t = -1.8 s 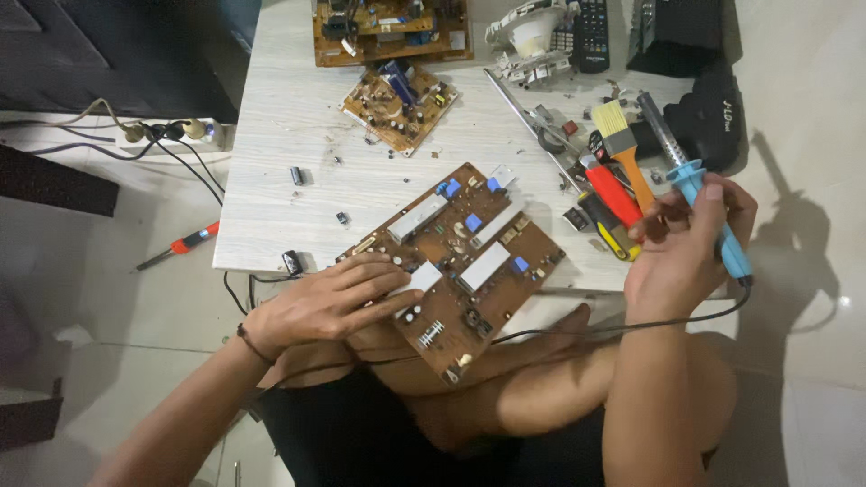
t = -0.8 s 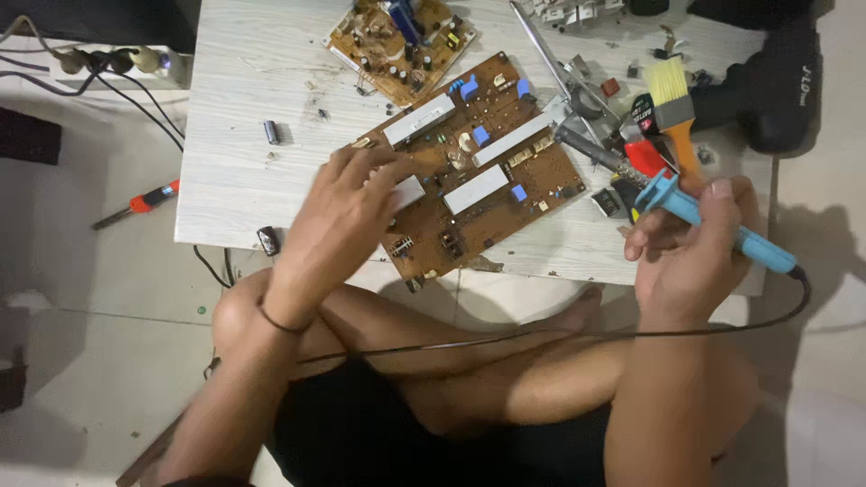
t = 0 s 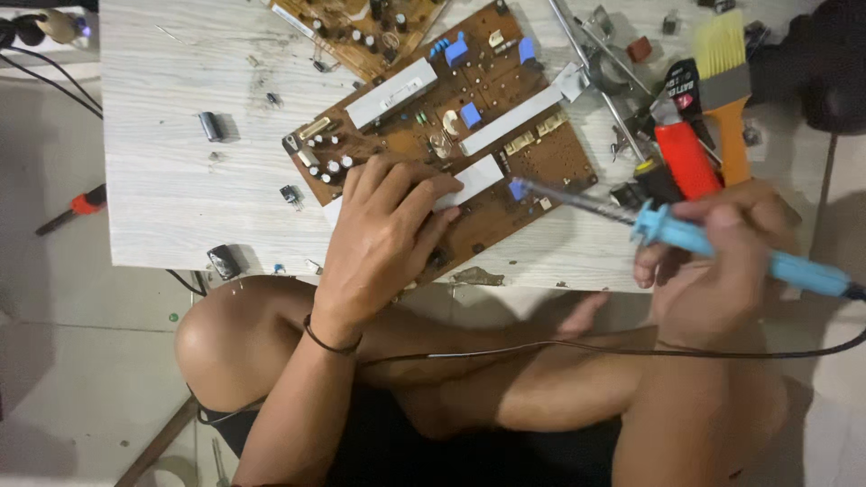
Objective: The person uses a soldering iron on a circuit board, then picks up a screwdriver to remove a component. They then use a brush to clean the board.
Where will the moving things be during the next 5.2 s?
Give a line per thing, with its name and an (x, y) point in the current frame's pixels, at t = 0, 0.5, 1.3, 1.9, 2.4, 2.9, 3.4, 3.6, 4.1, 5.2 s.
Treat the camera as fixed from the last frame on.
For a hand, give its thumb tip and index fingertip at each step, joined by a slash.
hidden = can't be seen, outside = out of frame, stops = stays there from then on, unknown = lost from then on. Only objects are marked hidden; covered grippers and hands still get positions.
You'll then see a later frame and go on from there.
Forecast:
blue soldering iron: (666, 229) (698, 251) (637, 248) stops
left hand: (455, 203)/(455, 185) (504, 233)/(478, 224) (488, 229)/(472, 239) (482, 228)/(470, 238) (477, 223)/(469, 239) (500, 239)/(480, 237) stops
right hand: (713, 215)/(684, 221) (745, 229)/(737, 269) (663, 217)/(663, 254) (660, 217)/(663, 254) (659, 214)/(662, 252) (659, 216)/(654, 244) (662, 217)/(664, 255) (662, 213)/(661, 252) (660, 212)/(659, 252) (662, 218)/(667, 256)

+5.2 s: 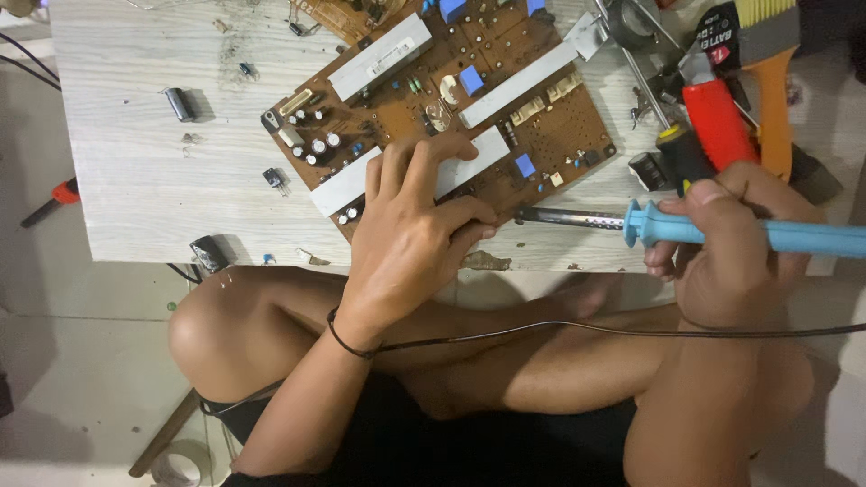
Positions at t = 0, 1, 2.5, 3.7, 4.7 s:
right hand: (693, 194)/(696, 237) (689, 189)/(689, 237) (690, 197)/(669, 231) (689, 205)/(666, 238) (688, 205)/(687, 254)

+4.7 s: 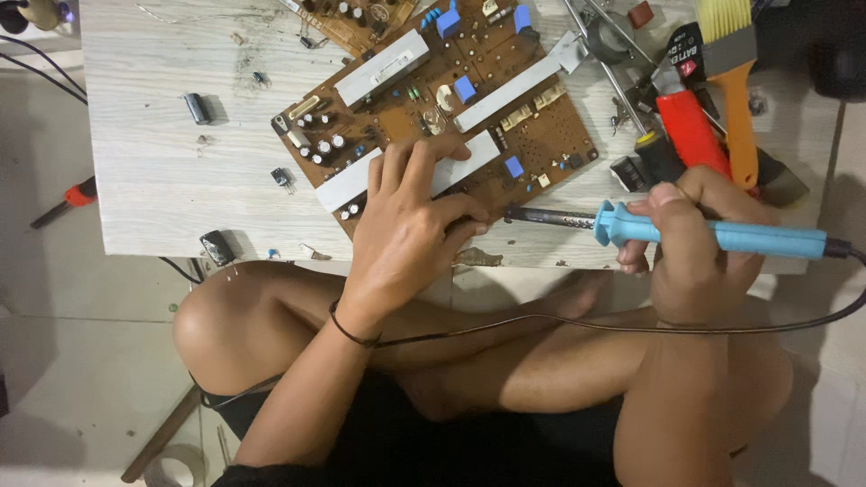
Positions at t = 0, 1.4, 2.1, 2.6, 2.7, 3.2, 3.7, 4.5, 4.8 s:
blue soldering iron: (631, 226) (630, 227) (700, 212) (695, 215) (694, 215) (695, 212) (711, 206) (679, 220) (686, 210)
left hand: (490, 221)/(479, 223) (495, 224)/(483, 223) (492, 206)/(469, 220) (492, 210)/(476, 221) (487, 205)/(474, 222) (488, 204)/(475, 206) (470, 185)/(462, 184) (429, 170)/(432, 170) (429, 168)/(432, 169)
right hand: (658, 193)/(659, 239) (655, 195)/(649, 236) (757, 183)/(727, 221) (750, 190)/(725, 222) (754, 185)/(721, 215) (742, 184)/(722, 221) (760, 176)/(750, 210) (713, 184)/(707, 232) (724, 179)/(701, 212)

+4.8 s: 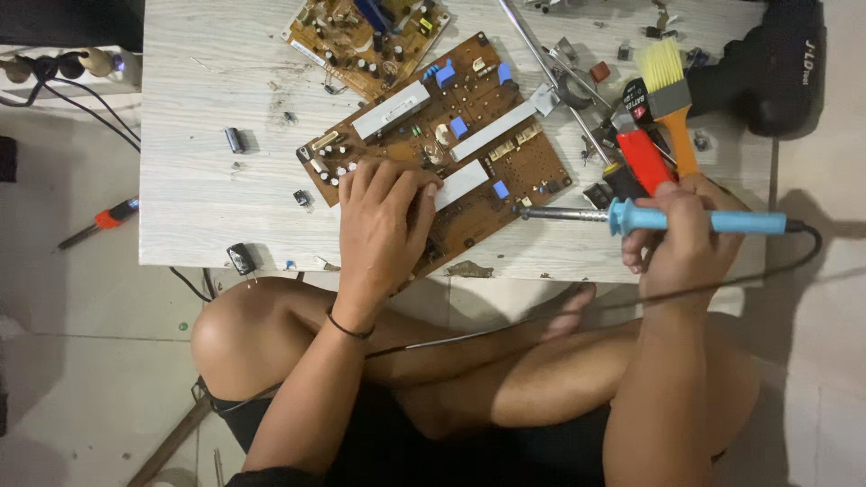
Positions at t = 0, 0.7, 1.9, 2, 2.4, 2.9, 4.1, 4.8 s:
blue soldering iron: (640, 219) (629, 230) (635, 228) (635, 228) (636, 227) (633, 225) (637, 229) (669, 210)
left hand: (429, 184)/(431, 185) (428, 182)/(430, 186) (427, 183)/(430, 183) (426, 184)/(430, 185) (427, 184)/(431, 185) (428, 182)/(432, 183) (428, 183)/(429, 182) (398, 179)/(382, 215)
right hand: (666, 192)/(652, 220) (653, 201)/(651, 242) (662, 199)/(648, 232) (661, 198)/(650, 235) (663, 196)/(658, 238) (660, 197)/(657, 236) (663, 200)/(662, 241) (699, 211)/(697, 207)

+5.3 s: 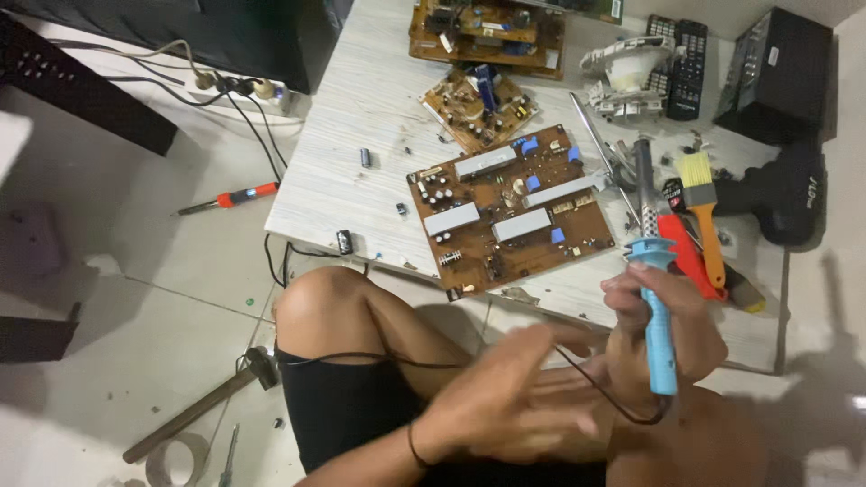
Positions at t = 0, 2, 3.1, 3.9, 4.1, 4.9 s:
blue soldering iron: (652, 264) hidden (199, 317) (196, 319) (196, 318) (213, 333)
left hand: (591, 430)/(588, 344) outside (195, 354)/(201, 346) (202, 346)/(183, 341) (210, 338)/(162, 345) (298, 248)/(286, 231)
right hand: (630, 289)/(637, 273) outside/(247, 472) (410, 409)/(398, 388) (470, 366)/(460, 344) (629, 294)/(627, 287) (722, 261)/(742, 240)

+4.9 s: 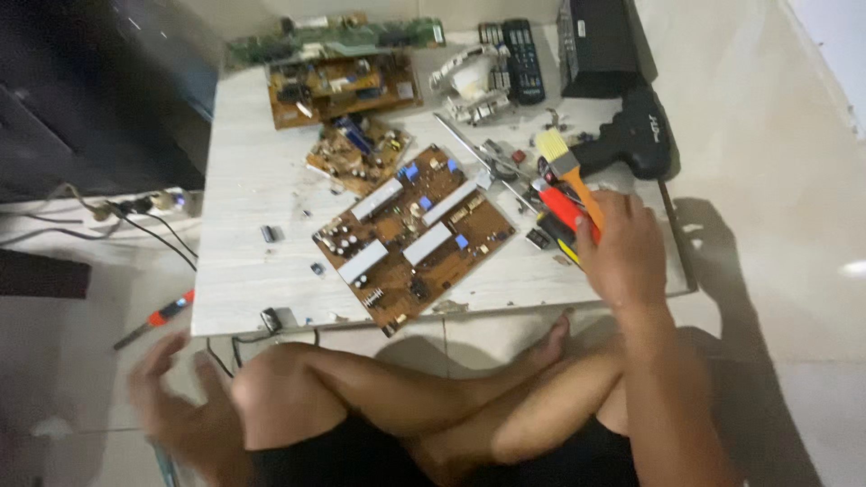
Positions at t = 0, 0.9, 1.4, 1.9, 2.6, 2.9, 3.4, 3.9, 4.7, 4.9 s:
long green circuit board with brown back: (336, 42) (336, 42) (341, 1) (344, 10) (365, 150) (375, 178) (380, 188) (460, 255) (473, 409) (475, 331)
long screwdriver with black and yellow handle: (511, 192) (511, 192) (518, 199) (524, 193) (535, 223) (537, 224) (536, 222) (537, 208) hidden hidden
left hand: (195, 353)/(177, 342) (319, 44)/(343, 70) (327, 36)/(333, 48) (329, 47)/(312, 32) (289, 147)/(411, 82) (316, 181)/(437, 118) (399, 212)/(424, 171) (432, 268)/(428, 267) (417, 372)/(441, 356) (424, 325)/(431, 306)
right hand: (583, 220)/(592, 197) (545, 249)/(558, 221) (542, 242)/(564, 223) (554, 230)/(563, 226) (559, 235)/(552, 233) (563, 234)/(550, 251) (566, 241)/(545, 240) (553, 240)/(556, 221) (544, 276)/(532, 227) (505, 285)/(479, 268)

